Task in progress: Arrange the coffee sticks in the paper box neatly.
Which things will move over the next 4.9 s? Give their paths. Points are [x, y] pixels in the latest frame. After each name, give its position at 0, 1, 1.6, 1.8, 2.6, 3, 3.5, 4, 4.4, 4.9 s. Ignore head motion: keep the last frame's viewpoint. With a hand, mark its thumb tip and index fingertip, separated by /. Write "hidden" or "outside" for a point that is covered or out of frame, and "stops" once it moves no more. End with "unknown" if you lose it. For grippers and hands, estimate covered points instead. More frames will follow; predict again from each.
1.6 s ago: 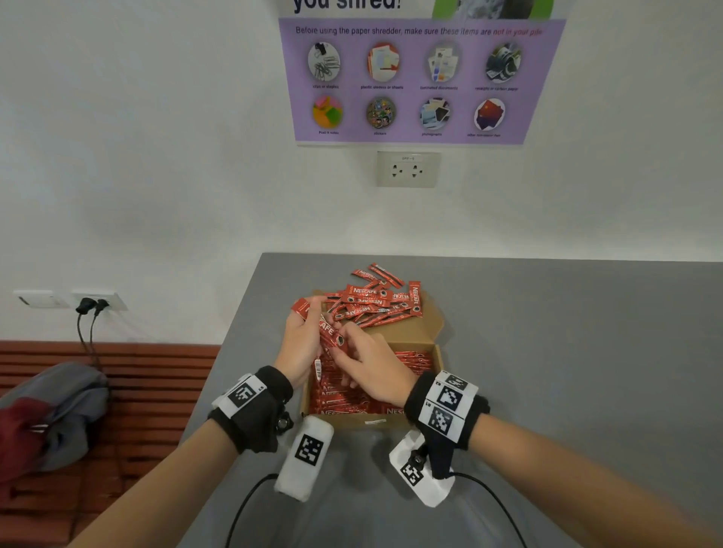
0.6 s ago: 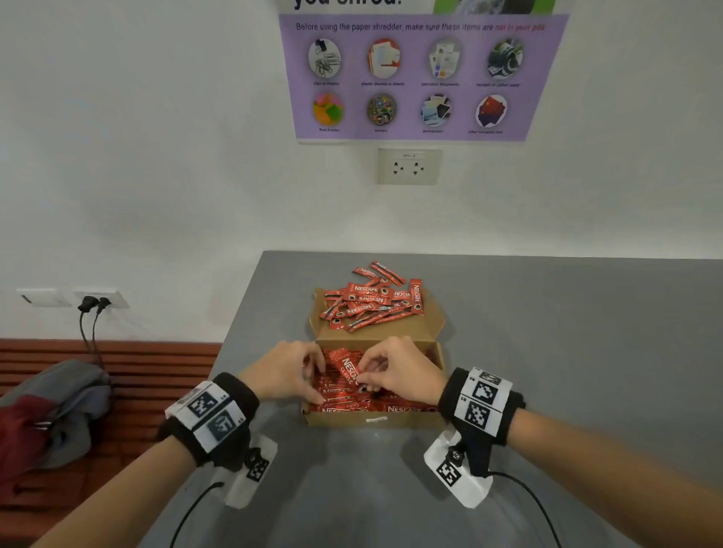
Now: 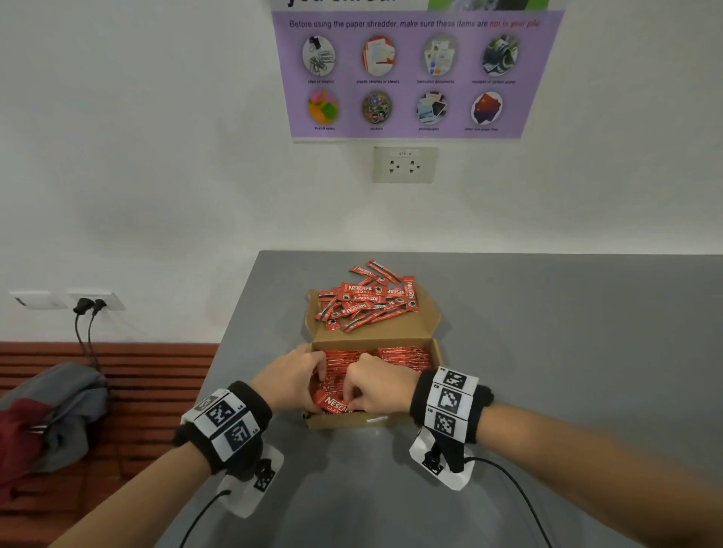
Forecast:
red Nescafe coffee stick: hidden hidden [335, 341] [338, 338] [365, 328] [351, 332] [344, 314] [332, 382] [328, 406] hidden
red Nescafe coffee stick: hidden hidden hidden hidden hidden [394, 314] [379, 310] [358, 362] [337, 389] [335, 390]
left hand: [330, 410]/[324, 378] [329, 400]/[325, 397] [323, 298]/[344, 310] [321, 292]/[343, 299] [357, 334]/[355, 323] [330, 312]/[328, 315] [361, 336]/[351, 337] [315, 366]/[306, 360] [317, 355]/[319, 355] [327, 408]/[321, 400]
right hand: [347, 403]/[345, 403] [349, 400]/[344, 410] [327, 348]/[328, 328] [327, 347]/[324, 324] [349, 337]/[350, 329] [381, 305]/[380, 325] [354, 318]/[353, 315] [343, 390]/[343, 383] [348, 403]/[347, 404] [348, 407]/[349, 404]

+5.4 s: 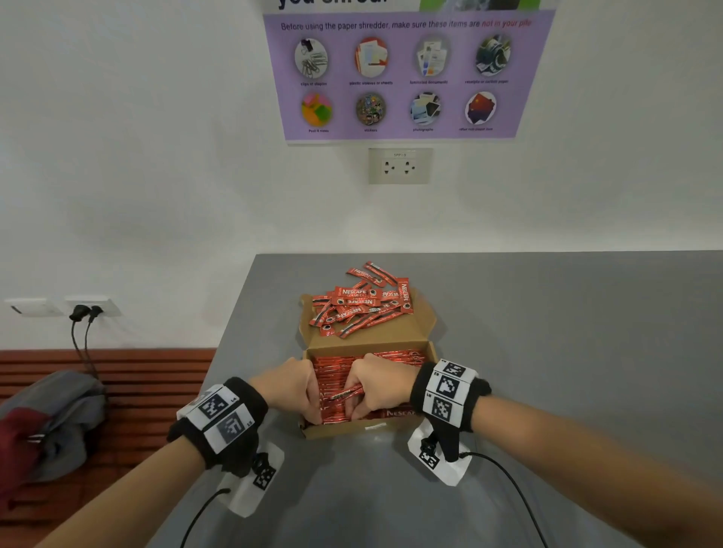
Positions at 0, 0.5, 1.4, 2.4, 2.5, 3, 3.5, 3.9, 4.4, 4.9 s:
red Nescafe coffee stick: [343, 393] [331, 397] [343, 395] [360, 369] [365, 367] [394, 385] [406, 416] hidden hidden hidden
few red coffee sticks: hidden hidden hidden [363, 354] [359, 352] [355, 351] [381, 383] [388, 399] [394, 410] [385, 402]
left hand: [324, 417]/[323, 410] [314, 410]/[305, 404] [316, 412]/[318, 405] [354, 359]/[366, 358] [354, 363]/[366, 357] [340, 354]/[363, 330] [390, 388]/[389, 380] [395, 411]/[395, 401] [398, 418]/[395, 414] [386, 405]/[383, 401]
right hand: [352, 417]/[352, 412] [348, 419]/[348, 412] [352, 420]/[355, 412] [368, 350]/[364, 343] [365, 360]/[363, 338] [406, 381]/[403, 369] [422, 415]/[418, 413] [418, 422]/[419, 420] [418, 423]/[416, 421] [423, 421]/[422, 420]

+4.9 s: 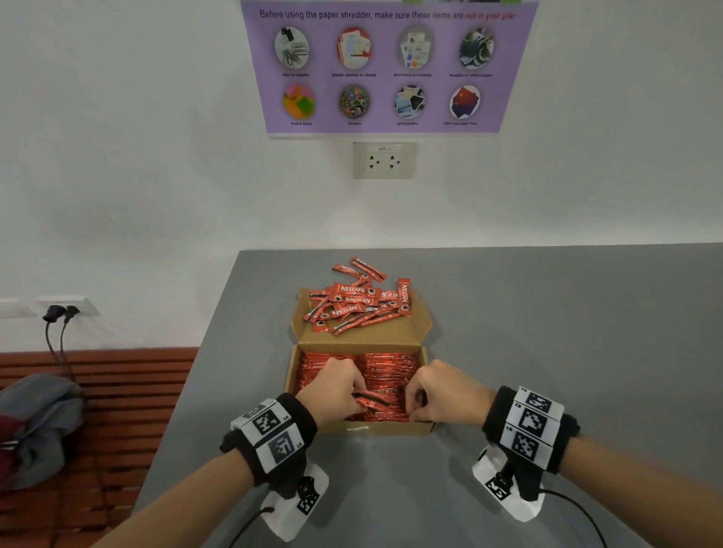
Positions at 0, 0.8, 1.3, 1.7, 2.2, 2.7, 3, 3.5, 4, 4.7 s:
few red coffee sticks: [372, 399] [374, 389] [372, 383] [364, 384] [337, 369] [348, 357] [340, 355] [359, 342] [359, 345] [327, 334]
left hand: [372, 402]/[369, 397] [363, 386]/[371, 389] [366, 381]/[367, 381] [366, 386]/[366, 383] [325, 364]/[347, 353] [336, 360]/[346, 343] [325, 347]/[336, 344] [333, 393]/[343, 383] [354, 417]/[338, 347] [356, 417]/[346, 355]
right hand: [409, 416]/[408, 415] [407, 386]/[402, 391] [411, 381]/[406, 385] [407, 376]/[404, 378] [372, 388]/[357, 370] [340, 360]/[325, 333] [346, 359]/[345, 351] [367, 353]/[370, 347] [370, 346]/[370, 349] [322, 342]/[322, 336]

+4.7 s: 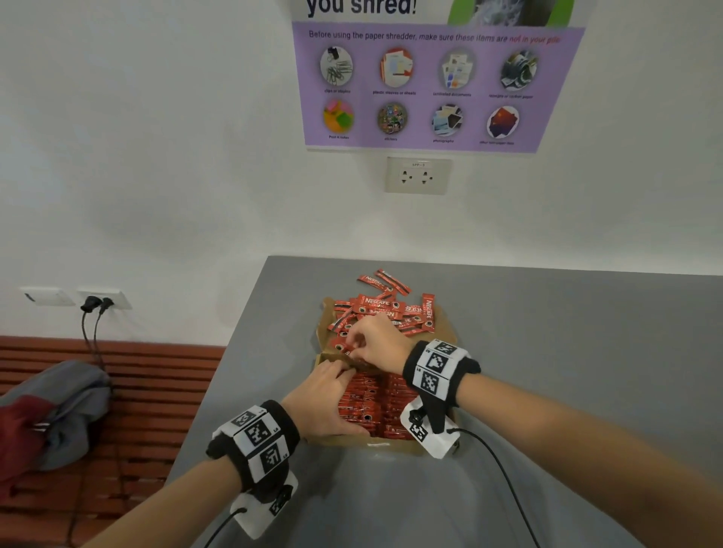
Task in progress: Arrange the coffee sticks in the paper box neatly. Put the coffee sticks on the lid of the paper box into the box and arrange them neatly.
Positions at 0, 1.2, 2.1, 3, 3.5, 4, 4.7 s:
left hand: [378, 432]/[368, 367] [376, 431]/[365, 365] [377, 434]/[369, 362] [311, 353]/[311, 334] [332, 356]/[315, 322] [362, 300]/[360, 299] [367, 311]/[358, 307]
right hand: [346, 353]/[346, 346] [349, 350]/[349, 345] [351, 353]/[348, 357] [377, 350]/[381, 347] [426, 375]/[422, 365] [400, 284]/[409, 271] [384, 289]/[388, 287]

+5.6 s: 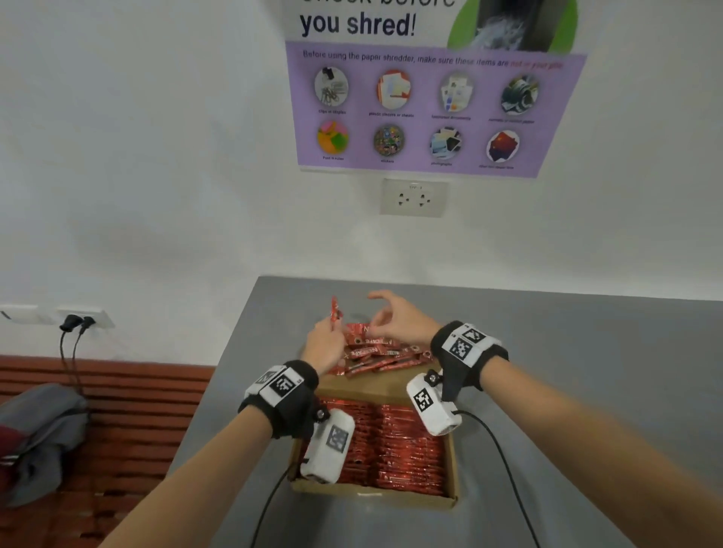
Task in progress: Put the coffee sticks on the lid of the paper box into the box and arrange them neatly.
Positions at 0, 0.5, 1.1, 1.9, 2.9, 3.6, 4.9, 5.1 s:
bunch of red coffee sticks: [345, 333] [337, 320] [328, 326] [343, 314] [315, 289] [326, 293] [308, 378] [312, 376]
red Nescafe coffee stick: hidden hidden hidden hidden hidden [362, 284] [356, 393] [353, 398]
red Nescafe coffee stick: hidden hidden hidden hidden hidden [372, 281] [386, 382] [390, 399]
left hand: [341, 319]/[352, 332] [355, 297]/[341, 323] [345, 323]/[340, 334] [360, 309]/[367, 315] [333, 284]/[325, 293] [345, 291]/[343, 299] [340, 393]/[332, 383] [337, 386]/[336, 379]
right hand: [363, 336]/[366, 297] [366, 356]/[370, 329] [366, 338]/[380, 327] [339, 348]/[343, 316] [332, 301]/[333, 305] [363, 287]/[364, 296] [375, 388]/[360, 376] [372, 404]/[364, 399]

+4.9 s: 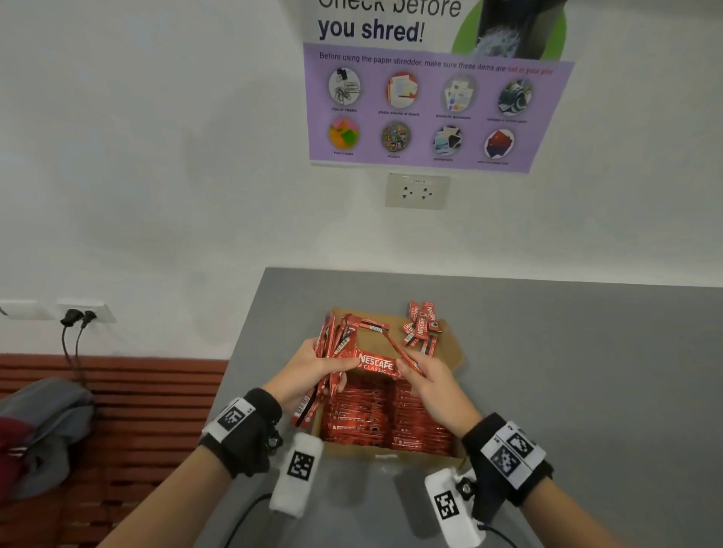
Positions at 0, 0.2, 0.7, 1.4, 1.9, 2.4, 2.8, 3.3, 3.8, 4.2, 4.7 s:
bunch of red coffee sticks: [331, 353] [333, 352] [362, 392] [367, 405] [369, 407] [370, 403] [369, 397] [367, 398] [350, 365] [351, 379] [340, 342]
red Nescafe coffee stick: [377, 364] [373, 370] [391, 352] hidden hidden hidden hidden hidden hidden hidden hidden
red Nescafe coffee stick: [403, 354] [407, 370] [427, 371] [378, 370] [366, 369] [366, 369] [374, 356] [372, 357] [422, 365] [414, 391] [381, 371]
left hand: [363, 363]/[355, 355] [359, 359]/[356, 354] [356, 404]/[360, 390] [358, 409]/[366, 380] [362, 411]/[367, 385] [369, 413]/[370, 387] [356, 395]/[364, 366] [356, 398]/[363, 369] [353, 370]/[343, 363] [358, 397]/[344, 365] [364, 354]/[358, 353]
right hand: [394, 359]/[379, 349] [390, 374]/[383, 370] [414, 371]/[410, 364] [378, 373]/[380, 372] [372, 376]/[387, 375] [380, 371]/[387, 374] [373, 370]/[386, 360] [376, 374]/[388, 368] [409, 394]/[419, 380] [402, 419]/[424, 404] [371, 372]/[387, 392]

